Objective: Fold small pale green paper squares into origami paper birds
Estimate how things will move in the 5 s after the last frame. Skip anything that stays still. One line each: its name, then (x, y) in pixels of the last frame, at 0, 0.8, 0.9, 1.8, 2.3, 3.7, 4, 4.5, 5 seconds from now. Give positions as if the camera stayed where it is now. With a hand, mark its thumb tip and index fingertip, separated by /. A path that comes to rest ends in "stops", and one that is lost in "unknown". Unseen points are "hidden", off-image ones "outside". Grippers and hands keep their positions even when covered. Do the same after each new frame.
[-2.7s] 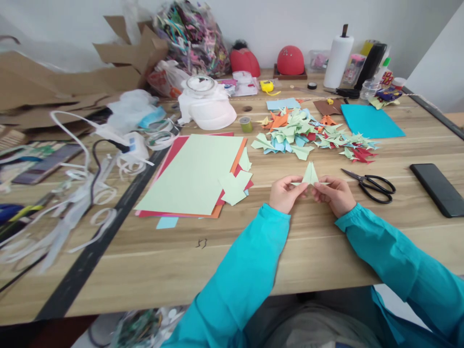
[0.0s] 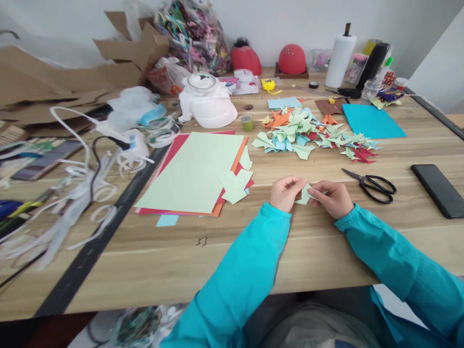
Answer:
pale green origami paper bird: (305, 194) (309, 182) (308, 182) (309, 179) (308, 179) (304, 179) (306, 178) (309, 184) (312, 181)
left hand: (309, 180)/(306, 185) (312, 189)/(304, 182) (312, 186)/(305, 182) (314, 189)/(307, 174) (312, 186)/(307, 177) (301, 172)/(302, 179) (306, 179)/(305, 181) (313, 186)/(309, 178) (314, 186)/(307, 178)
right hand: (308, 192)/(309, 197) (316, 182)/(314, 177) (315, 184)/(315, 179) (321, 178)/(317, 180) (319, 180)/(315, 178) (315, 185)/(313, 182) (315, 183)/(313, 182) (313, 186)/(313, 190) (314, 185)/(314, 189)

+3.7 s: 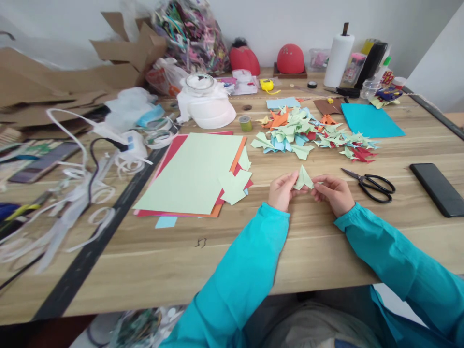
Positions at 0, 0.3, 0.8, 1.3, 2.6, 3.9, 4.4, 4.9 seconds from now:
pale green origami paper bird: (303, 179) (304, 178) (308, 184) (311, 181) (310, 180) (298, 173) (296, 168) (303, 167)
left hand: (300, 172)/(301, 179) (305, 178)/(304, 181) (311, 186)/(308, 178) (313, 186)/(306, 178) (308, 182)/(305, 174) (301, 175)/(296, 174) (298, 171)/(294, 170) (305, 171)/(300, 169)
right hand: (313, 185)/(311, 182) (314, 183)/(312, 182) (311, 186)/(312, 190) (313, 185)/(313, 188) (311, 187)/(312, 198) (305, 194)/(307, 198) (321, 177)/(319, 184) (373, 190)/(369, 179)

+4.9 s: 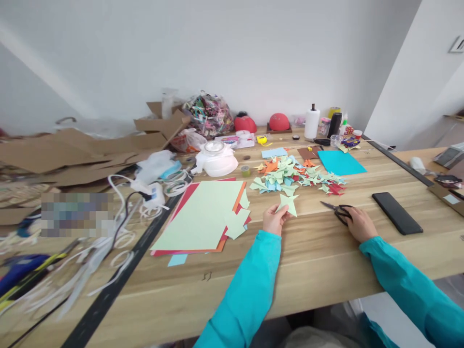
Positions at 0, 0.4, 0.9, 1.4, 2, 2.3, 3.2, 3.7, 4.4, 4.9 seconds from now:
black scissors: (340, 212) (324, 205) (310, 214) (306, 222) stops
right hand: (347, 217)/(343, 208) (327, 212)/(328, 203) (311, 208)/(302, 211) (304, 220)/(300, 220) (301, 224)/(298, 223) stops

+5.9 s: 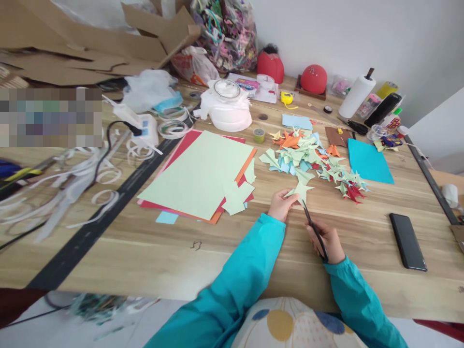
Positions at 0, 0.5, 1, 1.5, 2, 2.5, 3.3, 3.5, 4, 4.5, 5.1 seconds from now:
pale green origami paper bird: (301, 189) (301, 190) (293, 187) (297, 190) (312, 210) (314, 206) (310, 208) (315, 207) stops
black scissors: (313, 229) (313, 229) (325, 217) (335, 213) (343, 220) stops
left hand: (301, 194)/(299, 194) (301, 195)/(299, 196) (295, 190)/(292, 189) (299, 196)/(296, 190) (310, 214)/(314, 215) (311, 214)/(308, 227) (307, 208)/(303, 210) (313, 221)/(311, 204) (312, 221)/(316, 212) (312, 218)/(314, 215) (311, 212)/(305, 211)
right hand: (307, 228)/(303, 226) (306, 228)/(303, 226) (321, 219)/(326, 209) (336, 218)/(337, 209) (317, 216)/(308, 212) (313, 212)/(311, 211) (310, 210)/(310, 211) (315, 207)/(315, 209) (316, 208)/(316, 210) (316, 209)/(315, 209) (310, 214)/(313, 209)

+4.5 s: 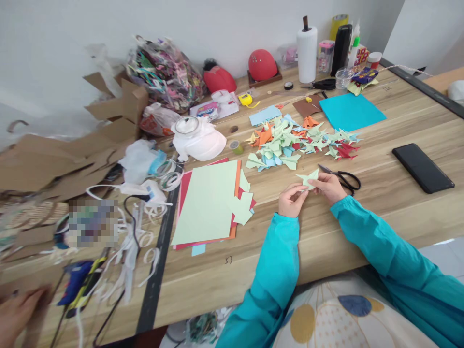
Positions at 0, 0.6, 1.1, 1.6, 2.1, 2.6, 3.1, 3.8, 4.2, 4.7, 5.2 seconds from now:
left hand: (309, 192)/(310, 188) (304, 187)/(302, 189) (308, 193)/(306, 190) (303, 188)/(300, 189) (303, 187)/(296, 191) (304, 188)/(296, 192) (304, 188)/(296, 191) (301, 186)/(297, 190) (303, 187)/(294, 189) (306, 190)/(298, 186) (306, 190)/(297, 187)
right hand: (308, 182)/(310, 183) (305, 189)/(308, 184) (307, 188)/(309, 181) (307, 190)/(308, 181) stops

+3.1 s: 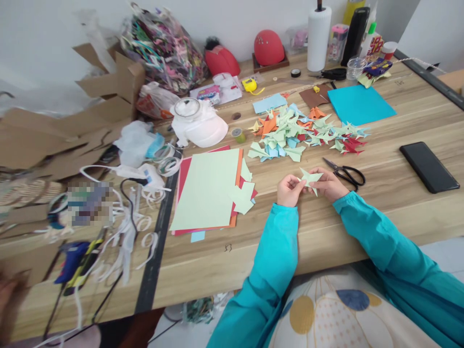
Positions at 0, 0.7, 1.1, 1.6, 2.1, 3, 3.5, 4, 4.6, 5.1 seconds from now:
left hand: (308, 181)/(299, 184) (305, 178)/(300, 183) (307, 180)/(297, 181) (310, 183)/(301, 179) (310, 183)/(300, 180) (312, 185)/(304, 176) (309, 184)/(304, 173) (312, 184)/(306, 174) (312, 185)/(306, 171) (308, 181)/(303, 169)
right hand: (310, 184)/(311, 175) (309, 185)/(311, 175) (309, 186)/(310, 176) (309, 185)/(311, 175) (309, 186)/(310, 176) (312, 188)/(307, 173) (314, 185)/(308, 170) (310, 188)/(308, 175) (311, 189)/(308, 174) (313, 184)/(305, 167)

